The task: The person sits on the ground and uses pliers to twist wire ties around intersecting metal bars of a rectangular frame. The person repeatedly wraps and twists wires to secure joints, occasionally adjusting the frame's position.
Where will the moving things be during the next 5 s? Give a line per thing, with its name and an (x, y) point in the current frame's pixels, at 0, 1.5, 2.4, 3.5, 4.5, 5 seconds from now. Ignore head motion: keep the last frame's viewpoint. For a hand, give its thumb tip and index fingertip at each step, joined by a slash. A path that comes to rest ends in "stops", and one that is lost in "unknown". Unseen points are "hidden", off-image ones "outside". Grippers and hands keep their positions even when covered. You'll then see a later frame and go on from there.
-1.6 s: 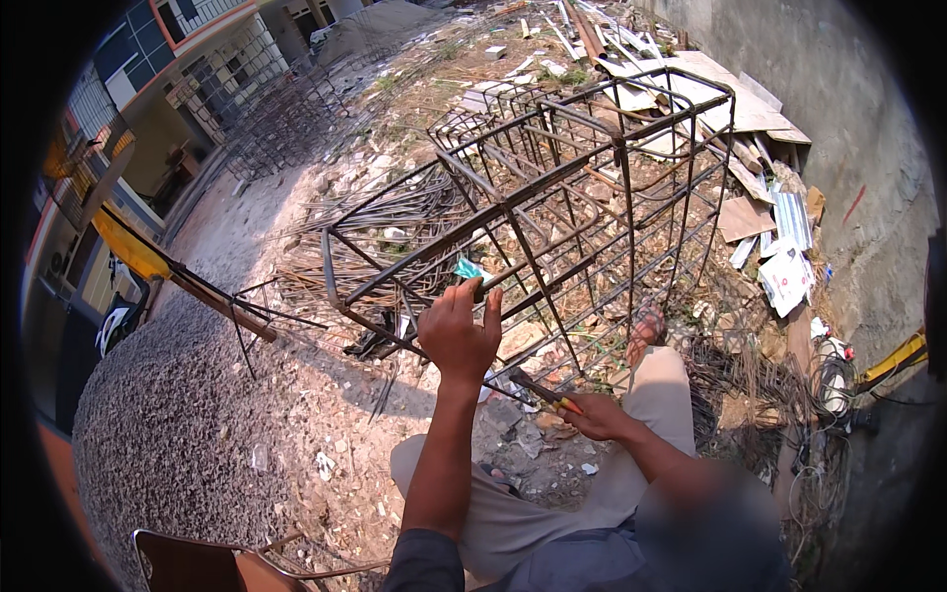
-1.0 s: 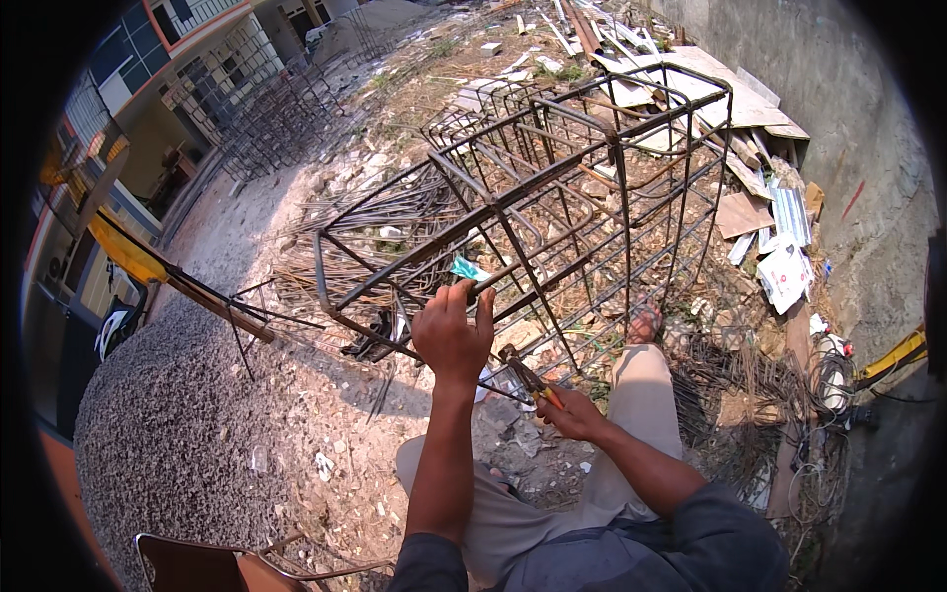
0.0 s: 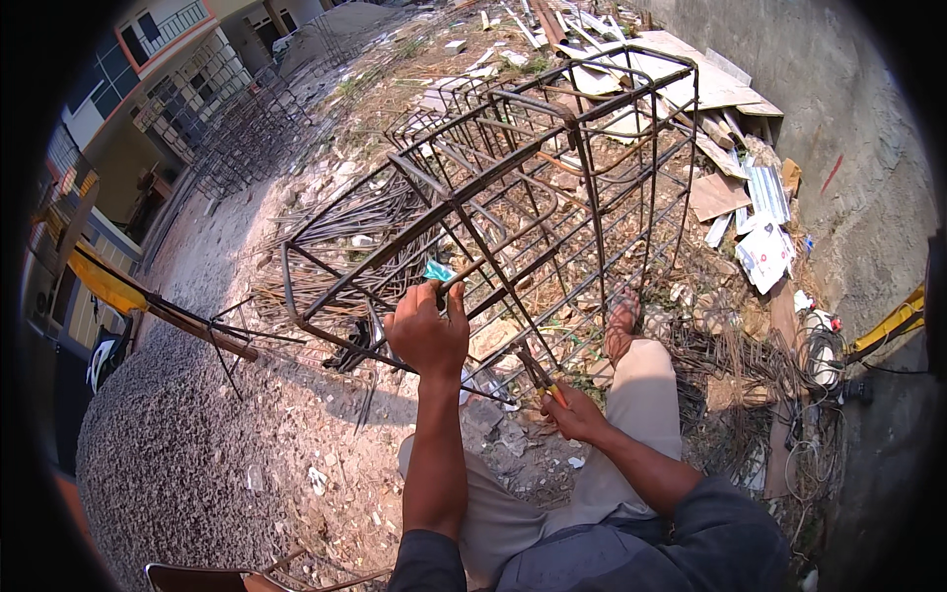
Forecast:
rectangular rebar cage: (506, 222) (532, 251) (507, 241) (517, 235) (512, 242) (514, 251)
pliers with orange and yellow handles: (546, 385) (570, 371) (551, 412) (541, 298) (531, 303) (553, 361)
left hand: (456, 283)/(438, 286) (455, 307)/(428, 276) (436, 288)/(408, 257) (458, 313)/(427, 286) stops
right hand: (543, 398)/(544, 397) (566, 397)/(571, 397) (567, 427)/(570, 423) (535, 285)/(518, 292) (524, 300)/(505, 307) (539, 363)/(529, 364)

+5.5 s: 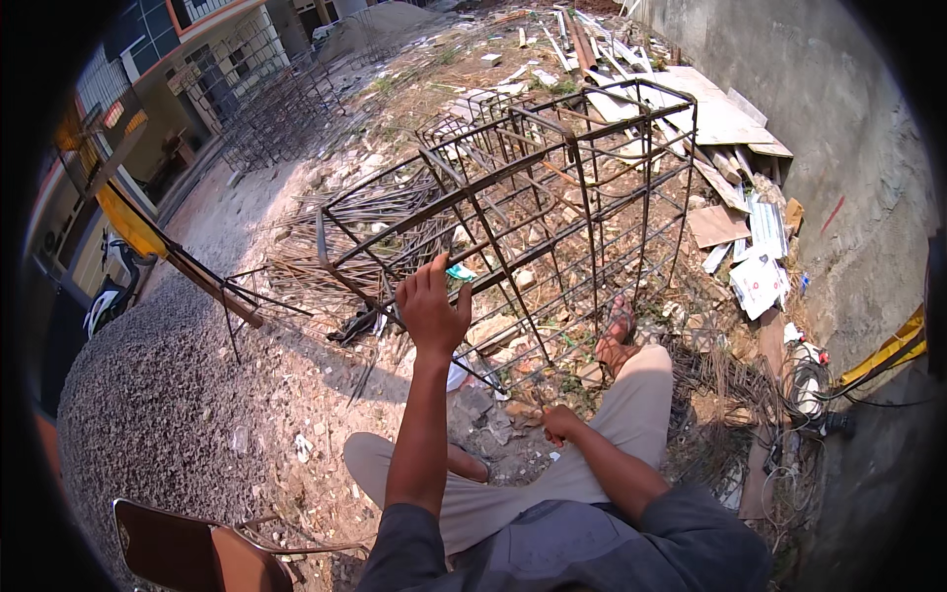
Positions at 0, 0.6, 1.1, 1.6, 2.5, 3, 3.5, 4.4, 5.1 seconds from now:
rectangular rebar cage: (521, 234) (525, 251) (509, 228) (494, 224) (500, 219) (484, 255) (486, 239) (498, 212) (498, 212)
pliers with orange and yellow handles: (550, 422) (535, 409) (535, 409) (535, 409) (535, 409) (535, 409) (525, 410) (529, 376) (471, 369)
left hand: (464, 285)/(443, 257) (467, 285)/(444, 254) (454, 248)/(424, 222) (428, 214)/(399, 194) (438, 310)/(412, 306) (432, 316)/(426, 306) (428, 319)/(420, 307) (518, 380)/(518, 385) (443, 370)/(443, 366)
right hand: (534, 418)/(540, 426) (544, 308)/(548, 298) (495, 262)/(508, 219) (468, 231)/(478, 202) (455, 224)/(469, 186) (539, 392)/(549, 383) (523, 414)/(530, 410) (520, 355)/(514, 370) (451, 349)/(459, 369)

